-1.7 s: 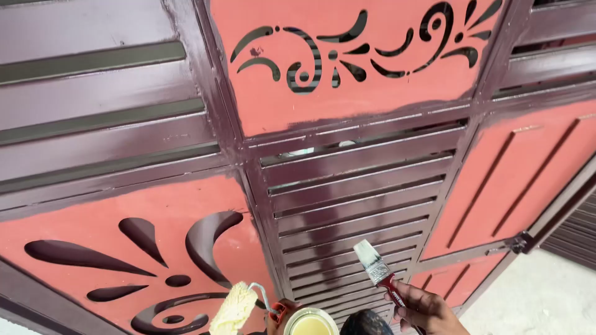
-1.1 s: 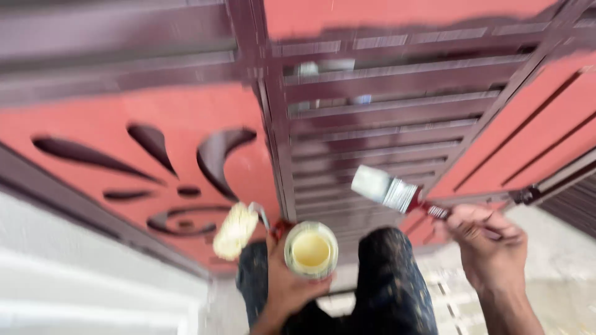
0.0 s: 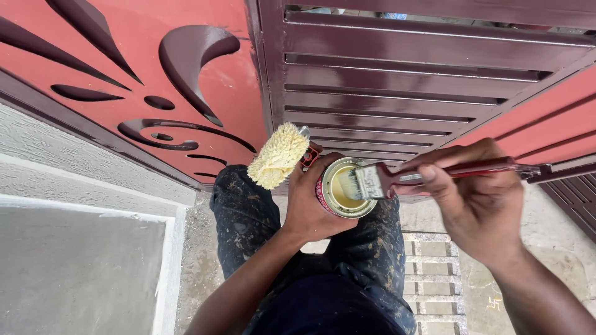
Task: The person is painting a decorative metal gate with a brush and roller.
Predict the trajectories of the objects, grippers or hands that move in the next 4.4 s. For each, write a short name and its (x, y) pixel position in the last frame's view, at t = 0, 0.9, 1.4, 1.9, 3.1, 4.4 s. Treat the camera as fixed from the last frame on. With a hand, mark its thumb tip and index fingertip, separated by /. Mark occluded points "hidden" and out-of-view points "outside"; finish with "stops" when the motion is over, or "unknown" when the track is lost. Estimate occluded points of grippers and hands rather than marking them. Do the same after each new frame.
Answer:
red-handled paintbrush: (400, 179) (427, 195) (456, 198) (464, 199) (479, 8) outside
small can of cream paint: (347, 188) (347, 182) (347, 180) (349, 180) (347, 162) (323, 164)
small fluffy paint roller: (282, 154) (286, 143) (287, 138) (289, 132) (276, 111) (248, 119)
left hand: (357, 214)/(343, 162) (359, 210)/(344, 160) (361, 208)/(348, 161) (361, 209)/(352, 161) (359, 193)/(346, 145) (342, 185)/(325, 140)
right hand: (433, 169)/(436, 160) (469, 213)/(468, 203) (500, 215)/(495, 207) (523, 207)/(506, 209) (519, 35)/(519, 13) outside

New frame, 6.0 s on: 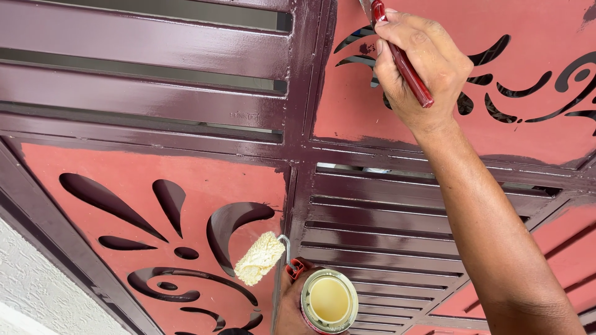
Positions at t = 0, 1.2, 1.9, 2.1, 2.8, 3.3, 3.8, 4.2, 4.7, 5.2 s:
red-handled paintbrush: (381, 19) (363, 31) (353, 52) (350, 56) (347, 81) (341, 95) (339, 105) (373, 137) (415, 293) (434, 294)
small can of cream paint: hidden (330, 301) (331, 300) (331, 300) (330, 300) (330, 299) (330, 298) (329, 299) (349, 301) (350, 297)
small fluffy paint roller: hidden (262, 258) (262, 257) (262, 258) (261, 257) (261, 256) (260, 254) (260, 258) (287, 260) (291, 255)
right hand: (389, 42)/(381, 25) (372, 31)/(361, 26) (355, 54)/(350, 50) (354, 61)/(350, 56) (346, 82)/(347, 76) (341, 99)/(341, 92) (339, 109)/(340, 103) (379, 136)/(381, 134) (427, 283)/(430, 277) (446, 286)/(449, 285)

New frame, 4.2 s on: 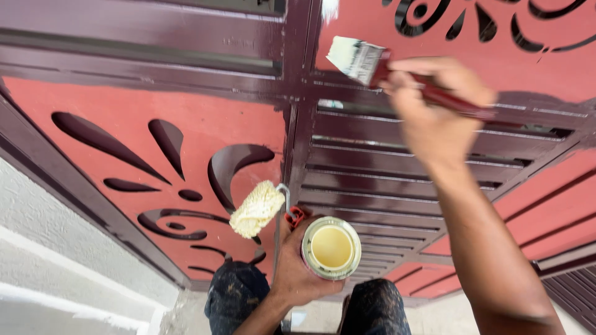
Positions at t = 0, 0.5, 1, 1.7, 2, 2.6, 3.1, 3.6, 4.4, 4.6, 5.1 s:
red-handled paintbrush: (391, 74) (420, 242) (437, 243) (443, 256) (441, 245) (392, 57) (365, 19) (370, 9) (363, 20) (359, 29) (350, 50)
small can of cream paint: (331, 248) (350, 250) (350, 246) (345, 242) (343, 243) (341, 256) (331, 252) stops
small fluffy paint roller: (261, 208) (288, 211) (292, 206) (291, 201) (285, 203) (273, 218) (263, 217) stops
left hand: (345, 275)/(329, 226) (361, 278)/(347, 227) (362, 275)/(349, 227) (356, 268)/(342, 224) (355, 271)/(340, 226) (357, 283)/(340, 233) (348, 279)/(332, 231) (350, 274)/(331, 231) (342, 284)/(326, 233) (342, 283)/(327, 234) (346, 280)/(328, 232)
right hand: (398, 74)/(400, 71) (433, 233)/(437, 227) (450, 236)/(453, 235) (464, 272)/(455, 259) (459, 238)/(449, 238) (394, 72)/(406, 58) (360, 38)/(366, 25) (361, 20)/(370, 9) (362, 26)/(365, 20) (357, 32)/(361, 27) (347, 56)/(352, 49)

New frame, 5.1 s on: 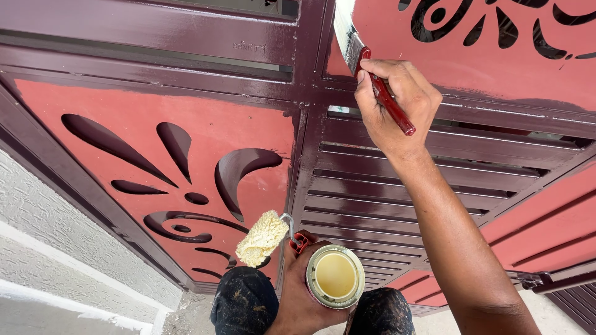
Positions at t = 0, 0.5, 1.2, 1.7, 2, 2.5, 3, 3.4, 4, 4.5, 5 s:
red-handled paintbrush: (365, 65) (361, 79) (360, 84) (370, 88) (465, 192) (419, 283) (466, 294) (442, 331) (427, 307) (442, 240) outside
small can of cream paint: (335, 276) (339, 277) (337, 277) (338, 276) (343, 267) (367, 276) (361, 278) (366, 283) (347, 264) (351, 260) (341, 270)
small fluffy paint roller: (265, 238) (270, 237) (269, 236) (269, 235) (273, 230) (302, 236) (302, 236) (307, 237) (298, 220) (304, 221) (299, 241)
left hand: (355, 306)/(336, 253) (355, 309)/(339, 253) (353, 309)/(338, 255) (351, 311)/(339, 255) (355, 299)/(339, 246) (377, 308)/(360, 249) (373, 310)/(360, 259) (377, 316)/(363, 263) (335, 256)/(336, 246) (351, 261)/(343, 241) (336, 264)/(338, 255)
right hand: (361, 72)/(366, 65) (358, 88)/(362, 80) (361, 100)/(361, 86) (380, 107)/(374, 90) (475, 188)/(474, 185) (420, 292)/(422, 275) (474, 291)/(477, 287) outside/(443, 332) (489, 287)/(464, 273) (459, 246)/(449, 239) outside

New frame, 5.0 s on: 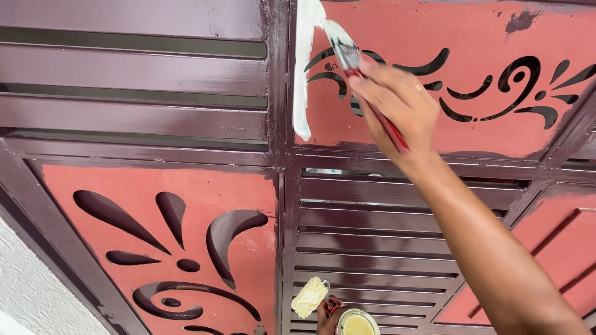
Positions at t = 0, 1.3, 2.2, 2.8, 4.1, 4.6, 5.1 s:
red-handled paintbrush: (359, 79) (330, 52) (337, 47) (375, 40) (430, 45) (342, 52) (329, 50)
small can of cream paint: (357, 326) hidden (357, 333) (353, 331) (343, 316) stops
small fluffy paint roller: (311, 297) hidden (310, 309) (305, 307) (292, 277) (292, 279) (288, 281)
right hand: (358, 89)/(359, 80) (332, 61)/(326, 53) (346, 55)/(338, 51) (382, 50)/(375, 43) (428, 58)/(424, 49) (339, 63)/(336, 53) (333, 61)/(327, 50)

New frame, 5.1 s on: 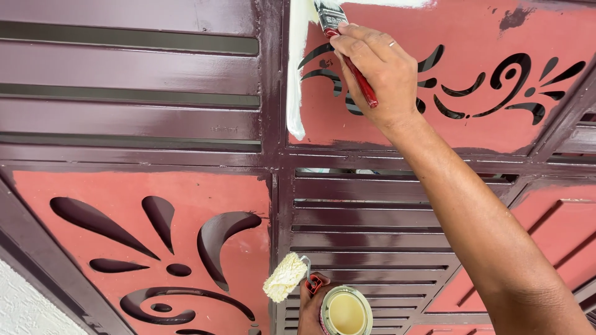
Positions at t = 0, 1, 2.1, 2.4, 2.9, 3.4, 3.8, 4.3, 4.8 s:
red-handled paintbrush: (337, 40) (400, 31) (471, 30) (492, 28) (512, 29) (548, 127) outside (502, 331) outside
small can of cream paint: (346, 313) (342, 314) (346, 316) (348, 316) (348, 315) (368, 303) (402, 319) (419, 321) (424, 320)
small fluffy paint roller: (288, 276) (283, 275) (286, 273) (289, 270) (288, 270) (310, 258) (342, 270) (363, 273) (370, 268)
left hand: (348, 313)/(341, 289) (348, 316)/(339, 289) (349, 308)/(345, 290) (355, 312)/(349, 291) (345, 300)/(347, 288) outside/(376, 292) outside/(407, 303) outside/(429, 307) outside/(428, 302)
right hand: (341, 51)/(337, 40) (406, 42)/(401, 34) (473, 39)/(470, 30) (492, 37)/(492, 28) (511, 37)/(512, 26) (544, 132)/(550, 126) (540, 333)/(538, 328) (503, 326)/(503, 325) outside

